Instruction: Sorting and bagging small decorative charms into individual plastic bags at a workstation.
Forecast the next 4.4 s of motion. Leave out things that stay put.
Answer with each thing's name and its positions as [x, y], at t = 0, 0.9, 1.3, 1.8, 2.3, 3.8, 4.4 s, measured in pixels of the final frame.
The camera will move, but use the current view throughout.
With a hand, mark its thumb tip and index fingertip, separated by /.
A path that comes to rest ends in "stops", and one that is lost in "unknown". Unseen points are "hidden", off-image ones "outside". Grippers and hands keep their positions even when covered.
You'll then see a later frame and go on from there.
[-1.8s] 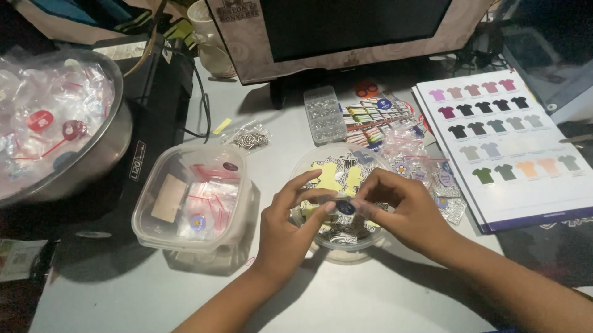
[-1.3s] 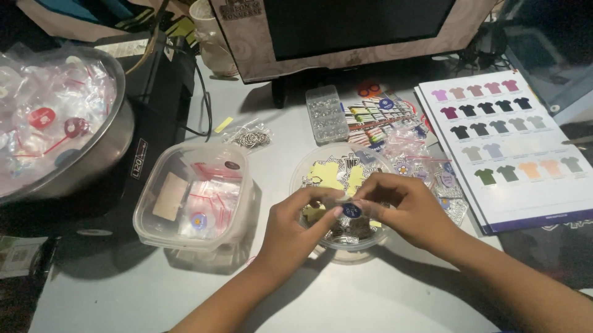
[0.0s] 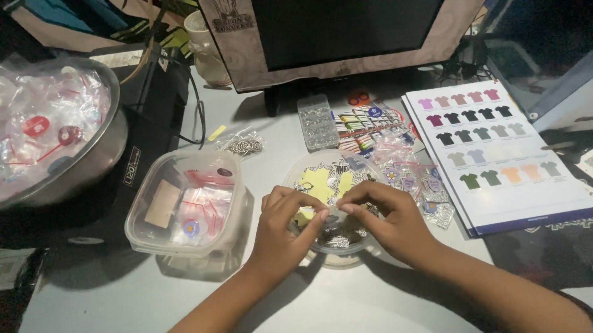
small zip bag with dark blue round charm: [335, 219] [418, 140] [393, 160] [419, 148] [392, 188] stops
small empty clear zip bag: hidden hidden hidden hidden hidden [205, 186] [212, 164]
left hand: [326, 213]/[321, 213] [308, 211]/[311, 196] [311, 218]/[313, 198] [218, 178]/[218, 176] [208, 206]/[193, 189] [210, 182]/[204, 178] [202, 159]/[197, 156]
right hand: [345, 208]/[339, 206] [424, 124]/[418, 128] [384, 182]/[386, 150] [422, 132]/[408, 134] [424, 129]/[428, 112] [346, 326]/[343, 315] [353, 280]/[355, 284]

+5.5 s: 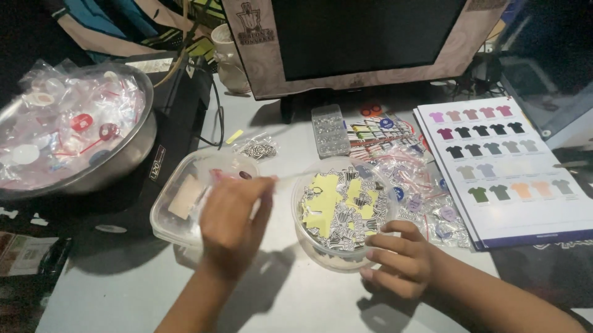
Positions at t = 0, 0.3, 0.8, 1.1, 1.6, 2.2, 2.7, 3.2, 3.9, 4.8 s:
small empty clear zip bag: [289, 183] [340, 220] [343, 225] [341, 223] [341, 227] [341, 228] [343, 225] [341, 227] [343, 229] [346, 232]
left hand: [271, 182]/[270, 183] [333, 218]/[325, 205] [345, 227]/[340, 219] [338, 220]/[334, 210] [341, 223]/[332, 219] [342, 224]/[334, 209] [339, 224]/[336, 208] [337, 228]/[341, 212] [336, 233]/[344, 219] [344, 236]/[337, 241]
right hand: [365, 274]/[373, 271] [336, 246]/[353, 231] [341, 233]/[347, 227] [346, 226]/[346, 216] [343, 237]/[350, 229] [346, 232]/[340, 230] [343, 231]/[340, 227] [349, 231]/[347, 233] [352, 231]/[363, 247] [348, 237]/[360, 250]

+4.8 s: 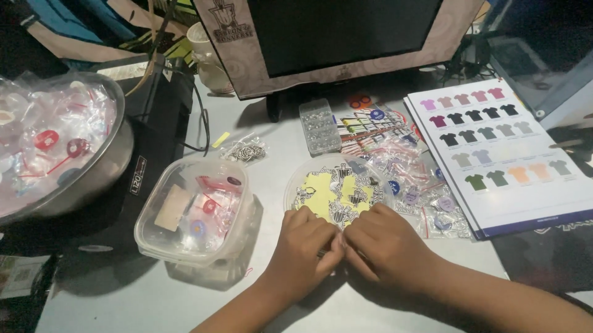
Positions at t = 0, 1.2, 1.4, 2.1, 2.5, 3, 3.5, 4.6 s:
small empty clear zip bag: [340, 235] [342, 230] [338, 222] [332, 228] [336, 207] [338, 221] [327, 219] [335, 222]
left hand: [339, 238]/[332, 245] [346, 244]/[331, 223] [348, 234]/[333, 196] [333, 223]/[327, 223] [327, 217]/[322, 219] [333, 224]/[330, 224] [336, 247]/[335, 239] [339, 225]/[333, 207]
right hand: [342, 241]/[356, 253] [353, 225]/[365, 241] [351, 217]/[356, 231] [343, 230]/[341, 219] [357, 201]/[353, 204] [339, 244]/[347, 215] [346, 223]/[340, 221] [342, 233]/[343, 216]

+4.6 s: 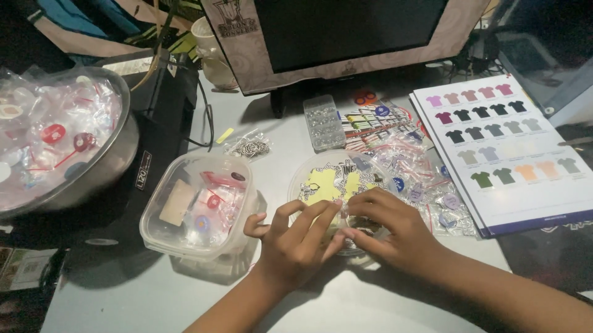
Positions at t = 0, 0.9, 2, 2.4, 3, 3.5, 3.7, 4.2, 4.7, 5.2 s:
small empty clear zip bag: [339, 220] [330, 215] [326, 213] [334, 222] [335, 225] [301, 196] [278, 200] hidden hidden hidden
left hand: [342, 223]/[337, 205] [343, 222]/[331, 199] [340, 223]/[332, 196] [351, 234]/[342, 201] [353, 235]/[339, 201] [280, 195]/[318, 189] [289, 214]/[277, 171] [198, 200]/[202, 192] [206, 209]/[202, 195] [220, 184]/[201, 152]
right hand: [346, 231]/[347, 214] [364, 199]/[362, 191] [365, 192]/[362, 173] [358, 203]/[361, 195] [353, 214]/[350, 190] [361, 196]/[363, 171] [357, 208]/[354, 181] [355, 198]/[352, 188] stops

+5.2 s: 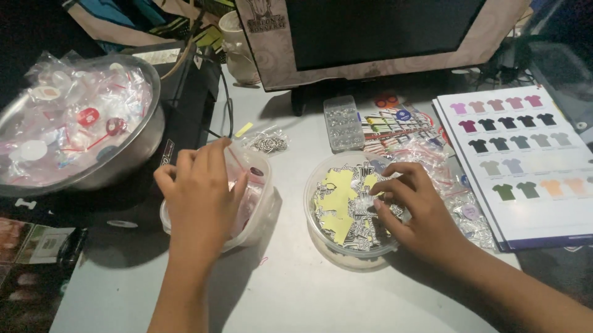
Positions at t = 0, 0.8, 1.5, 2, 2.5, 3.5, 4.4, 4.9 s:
small zip bag with maroon round charm: [255, 173] [255, 173] [255, 173] [255, 173] [253, 172] [339, 167] [360, 210] [362, 215]
left hand: [241, 177]/[225, 144] [347, 213]/[346, 183] [200, 202]/[209, 207] [245, 185]/[259, 155] [240, 170]/[251, 157] [316, 170]/[325, 163] [373, 210]/[367, 206] [365, 212]/[363, 212]
right hand: [375, 202]/[371, 194] [385, 196]/[379, 202] [385, 199]/[379, 190] [382, 203]/[375, 194] [382, 199]/[374, 190] [383, 203]/[385, 176] [373, 210]/[375, 209] [372, 213]/[374, 213]

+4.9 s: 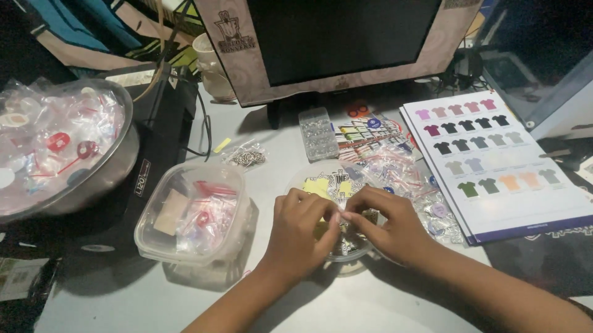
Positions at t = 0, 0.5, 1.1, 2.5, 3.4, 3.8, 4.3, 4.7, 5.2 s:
small zip bag with maroon round charm: [335, 220] [338, 219] [334, 212] [319, 202] [339, 222] [343, 223] [353, 224] [345, 223] [363, 231]
black-and-white printed sticker: hidden hidden hidden [365, 178] [354, 213] [358, 213] [361, 218] [355, 216] hidden
left hand: [337, 217]/[335, 217] [340, 232]/[333, 234] [344, 221]/[337, 194] [332, 215]/[326, 183] [356, 231]/[346, 202] [356, 230]/[351, 205] [363, 230]/[353, 207] [355, 227]/[344, 201] [367, 231]/[362, 216]
right hand: [343, 217]/[346, 217] [342, 230]/[354, 220] [352, 212]/[349, 208] [361, 190]/[362, 171] [352, 214]/[344, 206] [355, 220]/[355, 216] [359, 222]/[359, 218] [353, 214]/[341, 210] [355, 230]/[347, 224]

